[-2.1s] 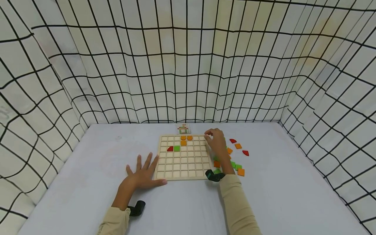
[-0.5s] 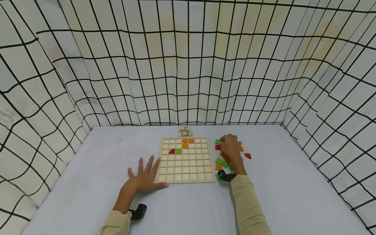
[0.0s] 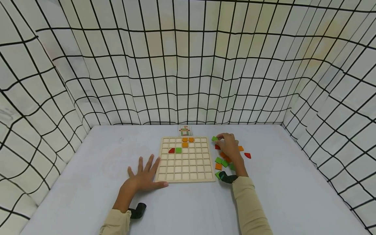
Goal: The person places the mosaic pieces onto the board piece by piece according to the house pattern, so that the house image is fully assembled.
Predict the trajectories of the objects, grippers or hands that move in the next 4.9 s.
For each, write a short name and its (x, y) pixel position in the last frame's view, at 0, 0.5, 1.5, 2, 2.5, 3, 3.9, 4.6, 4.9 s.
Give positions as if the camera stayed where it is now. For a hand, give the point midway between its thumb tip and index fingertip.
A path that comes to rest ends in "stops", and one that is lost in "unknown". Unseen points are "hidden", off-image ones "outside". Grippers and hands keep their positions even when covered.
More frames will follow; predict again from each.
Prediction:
green square tile: (214, 139) (204, 143) (186, 150) stops
right hand: (208, 139) (198, 143) (180, 149) (179, 149) (179, 149) (181, 147) (208, 144) (207, 146) (204, 144)

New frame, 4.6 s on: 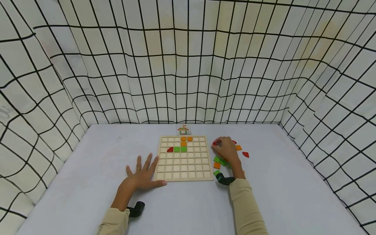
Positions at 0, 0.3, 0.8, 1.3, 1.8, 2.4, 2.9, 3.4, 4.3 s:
red quarter-circle tile: (215, 144) (211, 142) (198, 145) (191, 147) stops
right hand: (206, 145) (202, 144) (189, 147) (181, 149) (181, 148) (182, 148) (187, 145) (202, 141) (222, 141)

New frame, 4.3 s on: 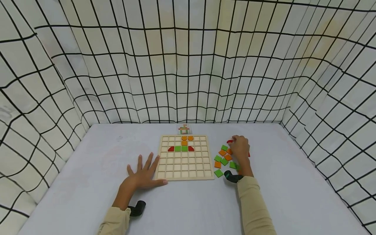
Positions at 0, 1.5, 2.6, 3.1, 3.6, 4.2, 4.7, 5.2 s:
red quarter-circle tile: (230, 142) (199, 140) (168, 152) (164, 154) stops
right hand: (223, 140) (192, 141) (161, 153) (157, 154) (157, 153) (157, 153) (160, 151) (177, 146)

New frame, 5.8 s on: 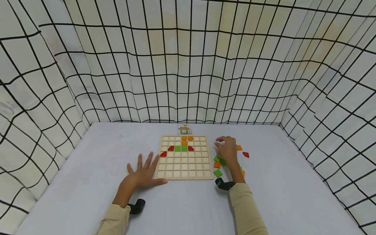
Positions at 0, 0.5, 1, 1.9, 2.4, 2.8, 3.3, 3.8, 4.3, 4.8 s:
orange square tile: (239, 148) (237, 147) (237, 147) (226, 142) (207, 144) (197, 147) (188, 149) (176, 151) (171, 153) (171, 153)
right hand: (208, 141) (230, 144) (230, 147) (217, 143) (200, 144) (188, 147) (180, 148) (168, 151) (164, 152) (164, 152)

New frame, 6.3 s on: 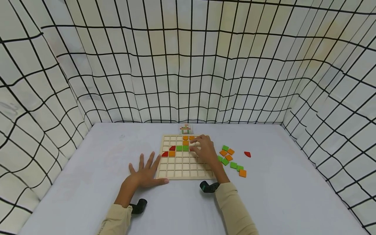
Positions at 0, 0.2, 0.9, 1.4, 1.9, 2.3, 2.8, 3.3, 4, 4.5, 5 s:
orange square tile: (231, 151) (231, 151) (231, 152) (231, 152) (231, 151) (231, 147) (222, 145) (207, 148) (191, 150) (183, 152) (179, 153)
right hand: (183, 145) (191, 144) (214, 146) (222, 151) (223, 150) (222, 147) (213, 146) (199, 147) (183, 149) (175, 151) (171, 153)

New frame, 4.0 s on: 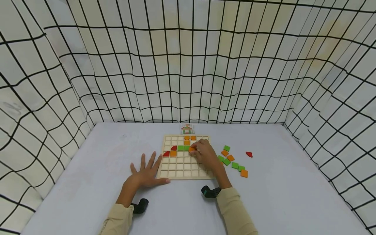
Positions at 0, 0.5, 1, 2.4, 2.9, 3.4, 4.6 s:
orange square tile: (192, 150) (184, 152) (180, 153) stops
right hand: (184, 149) (176, 151) (173, 153) (177, 150) (195, 145) (214, 148) (215, 151)

